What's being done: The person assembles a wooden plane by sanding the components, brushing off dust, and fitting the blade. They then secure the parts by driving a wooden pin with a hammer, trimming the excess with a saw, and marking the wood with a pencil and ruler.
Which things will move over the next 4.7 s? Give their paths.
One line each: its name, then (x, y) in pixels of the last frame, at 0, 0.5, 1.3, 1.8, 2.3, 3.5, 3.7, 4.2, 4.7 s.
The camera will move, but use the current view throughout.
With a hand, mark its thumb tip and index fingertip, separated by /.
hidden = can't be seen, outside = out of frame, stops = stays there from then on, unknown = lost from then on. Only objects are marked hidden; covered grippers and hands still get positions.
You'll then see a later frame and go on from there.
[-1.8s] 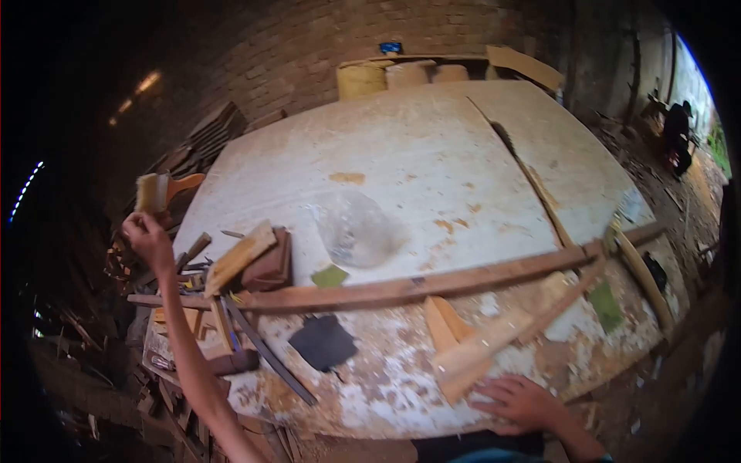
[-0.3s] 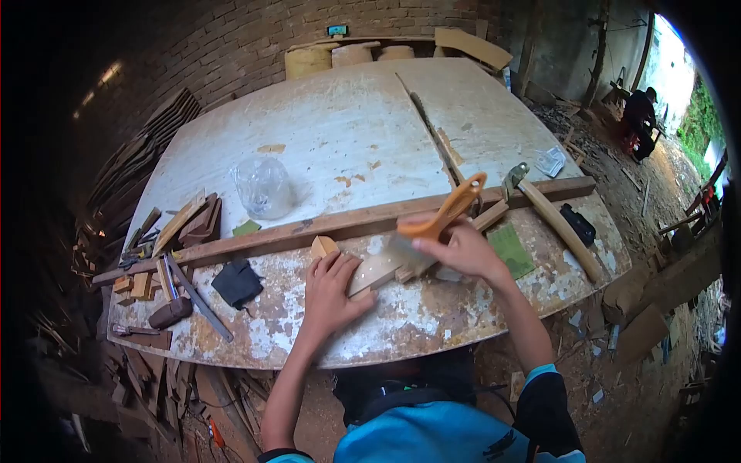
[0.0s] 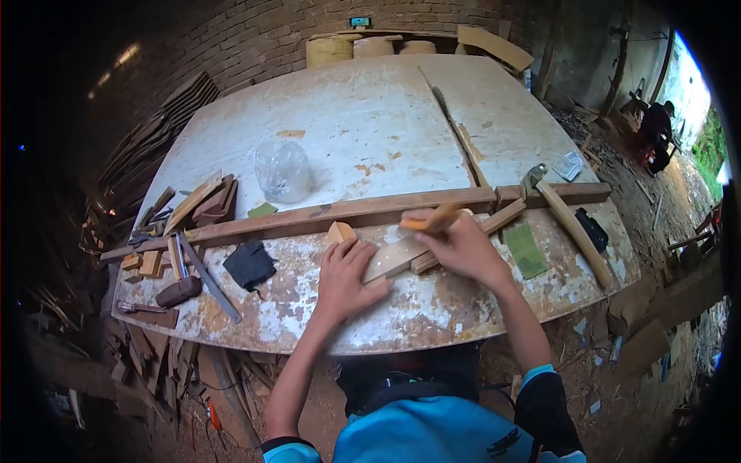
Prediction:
orange-handled paintbrush: (431, 225) (369, 283) (316, 236) (336, 333) (375, 355) (433, 314) (514, 278) (450, 300) (405, 334)
left hand: (388, 287)/(374, 252) (380, 311)/(377, 268) (332, 249)/(340, 234) (349, 337)/(363, 313) (394, 373)/(402, 352) (194, 260)/(193, 257) (188, 270)/(177, 269) (180, 268)/(177, 268) (181, 262)/(180, 268)
right hand: (419, 238)/(409, 217) (384, 307)/(380, 288) (432, 224)/(437, 225) (434, 226)/(437, 226) (432, 230)/(434, 226) (418, 323)/(426, 291) (515, 270)/(526, 256) (430, 301)/(440, 297) (389, 324)/(385, 299)

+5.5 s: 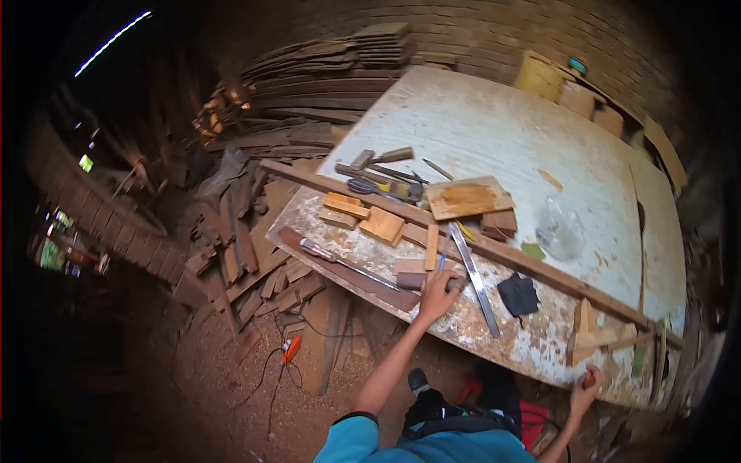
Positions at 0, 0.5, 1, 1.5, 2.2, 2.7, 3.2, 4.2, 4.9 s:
orange-handled paintbrush: (588, 377) (575, 346) (559, 315) stops
stained plywood board: (468, 197) (468, 197) (468, 197) (467, 190) (469, 186) (498, 171) (481, 177) (479, 186) (479, 186)
black-handled scissors: (373, 189) (373, 189) (373, 189) (373, 189) (373, 170) (374, 191) (368, 188) stops
thin flat wooden strip: (412, 266) (412, 266) (412, 266) (412, 266) (412, 266) (412, 266) (412, 266) (427, 264) (432, 267)
left hand: (457, 288)/(454, 276) (457, 293)/(458, 274) (455, 288)/(458, 277) (413, 242)/(415, 240) (376, 168)/(373, 164) (375, 178)/(373, 175) (373, 194)/(372, 192) (411, 263)/(408, 252) (410, 267)/(407, 257)
right hand: (584, 381)/(590, 369) (590, 356)/(592, 359) (550, 254)/(561, 246) (476, 206)/(465, 186) (479, 197)/(473, 182) (500, 182)/(510, 169) (496, 193)/(491, 173) (443, 292)/(436, 270) (470, 315)/(472, 308)

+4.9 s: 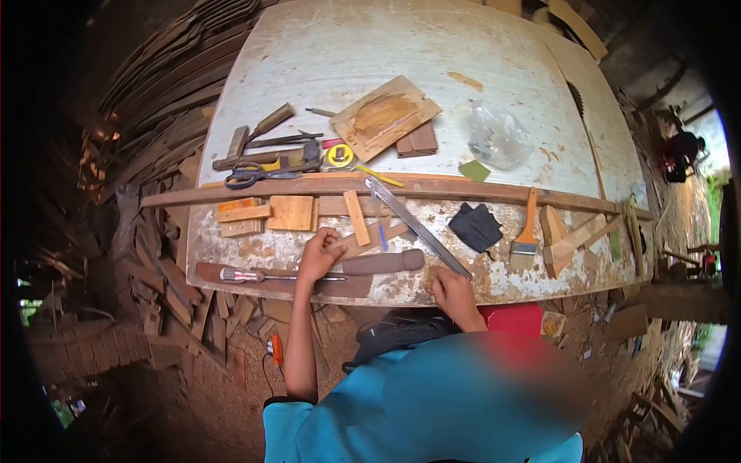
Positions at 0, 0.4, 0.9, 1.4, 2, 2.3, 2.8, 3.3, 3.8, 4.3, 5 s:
long wooden assembly with crosspiece: (575, 240) (575, 240) (575, 240) (575, 240) (575, 240) (582, 238) (582, 239) (584, 241) (584, 238) (587, 243) (571, 188)
black cloth: (475, 227) (475, 227) (475, 227) (475, 227) (475, 227) (475, 227) (475, 227) (475, 227) (466, 234) (465, 234) (444, 188)
steel ruler: (417, 227) (417, 227) (417, 227) (417, 227) (417, 227) (422, 233) (403, 220) (407, 224) stops
left hand: (344, 248)/(337, 239) (325, 246)/(323, 239) (347, 274)/(348, 258) (411, 273)/(428, 274) (437, 268)/(440, 275) (475, 276)/(479, 275) (459, 216)/(462, 209) (530, 189)/(524, 178) (487, 233)/(494, 223) (501, 257)/(497, 236) (457, 210)/(465, 185)
right hand: (436, 280)/(435, 271) (433, 263)/(434, 262) (435, 274)/(439, 272) (409, 310)/(409, 296) (540, 288)/(547, 272) (552, 260)/(571, 243) (549, 260)/(574, 244) (547, 261)/(567, 241) (587, 247)/(585, 231) (589, 245)/(592, 232) (562, 188)/(568, 175)

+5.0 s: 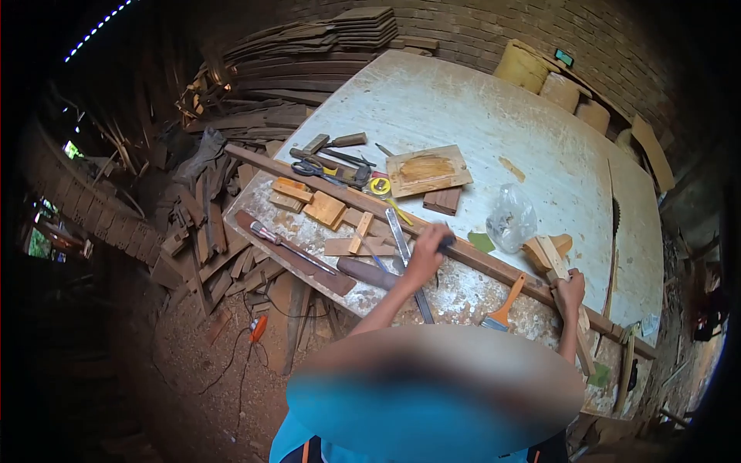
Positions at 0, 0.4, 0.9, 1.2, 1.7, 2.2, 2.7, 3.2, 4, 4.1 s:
orange-handled paintbrush: (502, 311) (502, 311) (493, 313) (517, 323) (522, 433) (538, 324) (490, 322) (470, 332) (526, 304) (509, 318)
long wooden assembly with crosspiece: (563, 284) (566, 288) (588, 303) (575, 305) (578, 282) (480, 334) (440, 308) (426, 303) (469, 328) (458, 330)
black cloth: (443, 240) (437, 208) stops
left hand: (437, 252)/(449, 232) (455, 279)/(451, 251) (513, 304)/(525, 286) (584, 368)/(599, 358) (576, 226)/(569, 201) (429, 304)/(436, 279) (365, 262)/(398, 248) (359, 249)/(418, 251) (482, 311)/(515, 267) (470, 302)/(498, 257)
right hand: (556, 284)/(568, 275) (556, 288)/(574, 277) (480, 328)/(510, 315) (490, 345)/(501, 339) (521, 436)/(534, 430) (531, 322)/(539, 309) (488, 326)/(488, 323) (457, 347)/(459, 343) (541, 316)/(540, 301) (515, 314)/(513, 310)

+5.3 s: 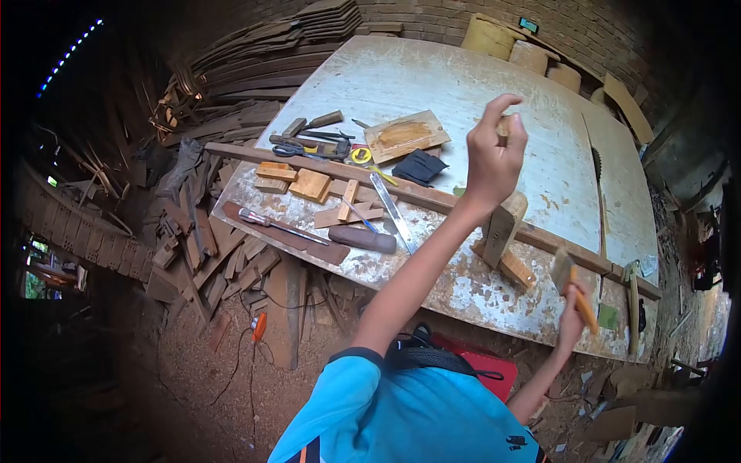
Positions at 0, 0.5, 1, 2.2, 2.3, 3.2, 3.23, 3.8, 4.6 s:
orange-handled paintbrush: (574, 289) (517, 276) (527, 271) (539, 226) (524, 233) (520, 224) (516, 224) (492, 297) (493, 306)
long wooden assembly with crosspiece: (505, 214) (505, 193) (495, 182) (511, 181) (508, 180) (507, 162) (508, 157) (514, 189) (428, 171)
left hand: (516, 119)/(517, 105) (500, 122)/(490, 107) (483, 110)/(472, 92) (518, 112)/(526, 109) (515, 111)/(523, 108) (468, 96)/(521, 128) (470, 105)/(519, 139) (530, 204)/(516, 173) (391, 141)/(421, 138)
right hand: (568, 289)/(572, 284) (506, 276)/(508, 268) (518, 273)/(519, 265) (523, 232)/(532, 224) (513, 244)/(516, 242) (504, 228)/(508, 220) (502, 236)/(505, 230) (491, 294)/(487, 294) (493, 296)/(490, 295)

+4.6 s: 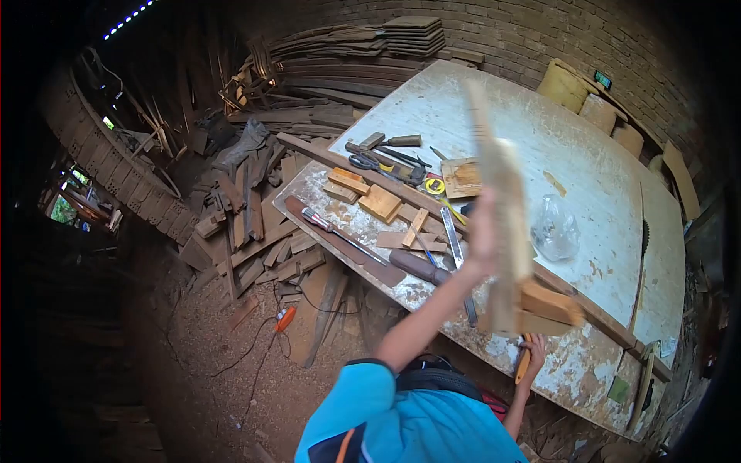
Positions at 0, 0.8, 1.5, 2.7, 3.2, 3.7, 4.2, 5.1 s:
orange-handled paintbrush: (524, 359) (524, 329) stops
long wooden assembly with crosspiece: (507, 226) (319, 226) (323, 219) stops
small narrow wooden block: (415, 227) (415, 227) (415, 227) (403, 222) (384, 226) (432, 284) (425, 293) (444, 300)
joined pair of orange and tan wooden blocks: (345, 185) (345, 185) (342, 186) (503, 298) stops
left hand: (484, 191)/(508, 194) (297, 204)/(307, 209) (316, 206)/(304, 213) (400, 232)/(405, 224) (375, 230)/(392, 224) (419, 292)/(440, 277) (439, 292)/(433, 300) (437, 318)/(447, 297)
right hand: (526, 349)/(524, 348) (490, 271)/(494, 261) (349, 191)/(353, 174) (502, 313)/(519, 298) (508, 310)/(520, 291) (431, 304)/(445, 306) (426, 315)/(431, 319) (444, 312)/(447, 311)

